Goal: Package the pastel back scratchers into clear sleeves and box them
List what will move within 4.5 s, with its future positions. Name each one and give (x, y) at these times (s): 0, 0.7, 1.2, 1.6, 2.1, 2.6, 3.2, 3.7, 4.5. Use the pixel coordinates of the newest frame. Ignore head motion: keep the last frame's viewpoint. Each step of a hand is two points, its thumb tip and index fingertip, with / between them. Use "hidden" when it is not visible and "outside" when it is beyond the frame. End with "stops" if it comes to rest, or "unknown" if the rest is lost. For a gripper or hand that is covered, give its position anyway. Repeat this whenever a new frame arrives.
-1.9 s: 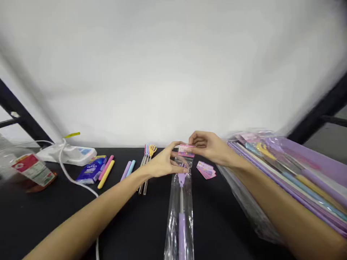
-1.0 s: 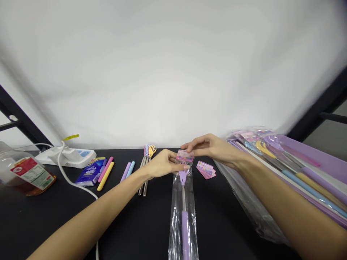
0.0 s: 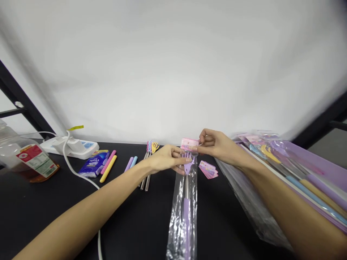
purple back scratcher in clear sleeve: (186, 198) (295, 162) (325, 185) (318, 178) hidden hidden hidden hidden hidden
pink label card: (190, 145) (253, 107) (274, 130) (273, 129) hidden hidden hidden hidden hidden
yellow-claw telescopic back scratcher: (151, 163) (151, 163) (151, 163) (151, 163) (151, 163) (162, 168) (174, 133) (180, 131) (176, 137)
yellow handle grip: (108, 168) (108, 168) (108, 168) (108, 168) (108, 168) (121, 171) (132, 158) (137, 154) (145, 140)
pink handle grip: (108, 162) (108, 162) (108, 162) (108, 162) (108, 162) (117, 167) (123, 167) stops
left hand: (196, 161)/(196, 161) (230, 148)/(222, 147) (274, 175)/(272, 176) (186, 146)/(182, 151) (114, 159)/(126, 152) (123, 165)/(132, 157) (142, 159)/(146, 154) (151, 155)/(150, 157) (156, 142)/(151, 150)
right hand: (193, 150)/(202, 144) (271, 147)/(269, 141) (281, 155)/(279, 156) (204, 140)/(204, 141) (153, 166)/(157, 161) (160, 165)/(163, 156) (174, 129)/(175, 132) (180, 132)/(182, 130) (186, 139)/(187, 142)

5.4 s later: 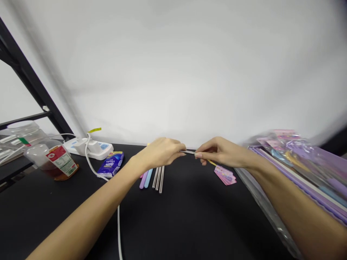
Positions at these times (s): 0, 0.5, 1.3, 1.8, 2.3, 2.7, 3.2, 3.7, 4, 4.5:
yellow-claw telescopic back scratcher: (194, 153) (189, 149) (170, 136) (149, 138) (173, 139) (179, 145) (193, 143) (198, 144) (202, 148) (200, 142)
yellow handle grip: hidden hidden (84, 119) (48, 121) (78, 136) (87, 148) (128, 142) (162, 146) (183, 148) (171, 139)
left hand: (182, 153)/(182, 152) (171, 147)/(172, 148) (155, 137)/(150, 135) (168, 142)/(162, 144) (169, 140)/(164, 142) (182, 146)/(177, 148) (176, 147)/(170, 144) (179, 146)/(175, 147) (182, 142)/(175, 149) (172, 143)/(173, 142)
right hand: (198, 157)/(200, 163) (194, 155)/(204, 161) (209, 147)/(226, 151) (203, 150)/(216, 154) (233, 141)/(247, 148) (221, 147)/(235, 150) (228, 148)/(239, 150) (220, 147)/(227, 151) (211, 153)/(213, 158) (206, 146)/(221, 155)

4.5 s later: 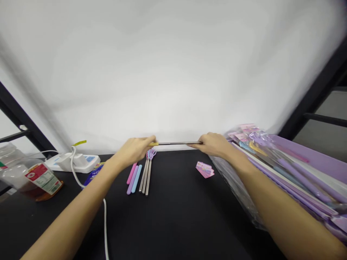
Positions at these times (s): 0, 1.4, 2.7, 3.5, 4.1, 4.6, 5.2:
yellow-claw telescopic back scratcher: (179, 143) (180, 156) (184, 151) (180, 159) (191, 164) (182, 156) (189, 166)
yellow handle grip: (152, 144) (121, 157) (117, 152) (134, 161) (179, 166) hidden hidden
left hand: (155, 147)/(156, 146) (167, 158)/(167, 156) (149, 155)/(148, 151) (166, 159)/(166, 158) (180, 170)/(180, 161) (174, 162)/(174, 160) (180, 171)/(179, 170)
right hand: (186, 146)/(200, 152) (206, 152)/(217, 163) (212, 144)/(227, 156) (197, 154)/(209, 165) (191, 158)/(201, 169) (218, 157)/(207, 149) (223, 165)/(223, 155)

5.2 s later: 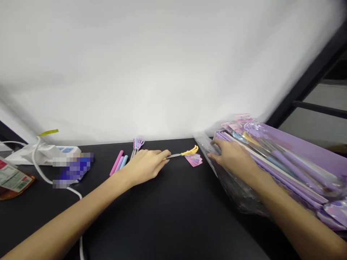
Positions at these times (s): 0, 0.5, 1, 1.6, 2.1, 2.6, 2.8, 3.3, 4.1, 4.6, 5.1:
yellow-claw telescopic back scratcher: (177, 155) (176, 162) (170, 156) (173, 160) (176, 162) (176, 161) (173, 157) (171, 150) (176, 147) (168, 128) (169, 132)
clear plastic sleeve: (220, 166) (213, 151) (201, 143) (221, 137) (241, 132) (232, 134) (225, 134) (210, 140) (199, 140) (191, 116) (184, 125)
left hand: (166, 161)/(166, 160) (168, 163)/(170, 159) (163, 158)/(163, 157) (165, 162)/(166, 160) (168, 163)/(168, 162) (168, 164)/(166, 162) (165, 159)/(163, 158) (164, 155)/(165, 154) (174, 149)/(167, 156) (153, 136)/(157, 130) (147, 140)/(152, 134)
right hand: (211, 153)/(212, 144) (202, 138)/(204, 141) (200, 142)/(201, 129) (200, 138)/(208, 144) (204, 137)/(211, 145) (201, 138)/(208, 144) (200, 137)/(206, 141) (199, 136)/(202, 142) (191, 139)/(187, 142) (174, 116)/(175, 118) (187, 117)/(183, 118)

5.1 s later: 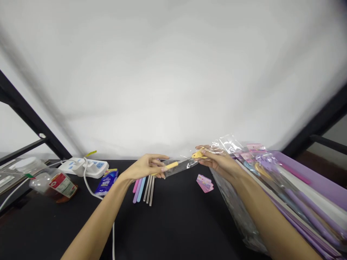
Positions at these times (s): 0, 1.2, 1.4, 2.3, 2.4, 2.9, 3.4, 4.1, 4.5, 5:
yellow-claw telescopic back scratcher: (184, 161) (187, 164) (189, 164) (195, 154) (195, 154) (188, 162) (179, 196) (183, 214) stops
yellow handle grip: (167, 168) (171, 168) (172, 169) (186, 168) (185, 167) (183, 183) (186, 225) (187, 241) (186, 246) (187, 248)
clear plastic sleeve: (198, 157) (188, 164) (188, 164) (195, 157) (194, 156) (185, 169) (181, 206) (183, 214) (182, 217) (182, 217)
left hand: (168, 170)/(170, 160) (165, 172)/(166, 167) (163, 177)/(167, 170) (181, 183)/(182, 173) (180, 178)/(180, 167) (181, 184)/(176, 173) (175, 165)/(174, 159) (182, 185)/(181, 163) stops
right hand: (201, 150)/(197, 148) (204, 158)/(200, 153) (205, 156)/(201, 150) (196, 151)/(198, 147) (194, 152)/(196, 148) (185, 159)/(187, 150) (175, 195)/(168, 178) (206, 182)/(210, 178) stops

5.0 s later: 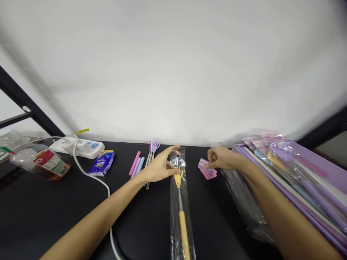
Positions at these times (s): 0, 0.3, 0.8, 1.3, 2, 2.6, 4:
yellow-claw telescopic back scratcher: (180, 201) (181, 202) (182, 204) (181, 205) (181, 203) (181, 203) (307, 168)
yellow handle grip: (184, 235) (184, 235) (184, 241) (182, 239) (181, 236) (181, 236) (329, 199)
clear plastic sleeve: (181, 204) (181, 206) (181, 210) (182, 208) (180, 206) (181, 206) (307, 168)
pink label card: (205, 165) (192, 150) (185, 165) (188, 148) (185, 153) (183, 156) (285, 115)
left hand: (182, 172)/(182, 149) (184, 171)/(182, 141) (185, 173)/(182, 141) (186, 173)/(181, 139) (188, 172)/(181, 138) (187, 170)/(180, 138) (267, 179)/(284, 173)
right hand: (206, 168)/(213, 164) (193, 151)/(191, 154) (187, 164)/(184, 164) (190, 148)/(183, 145) (186, 153)/(186, 146) (186, 154)/(185, 155) (297, 154)/(299, 148)

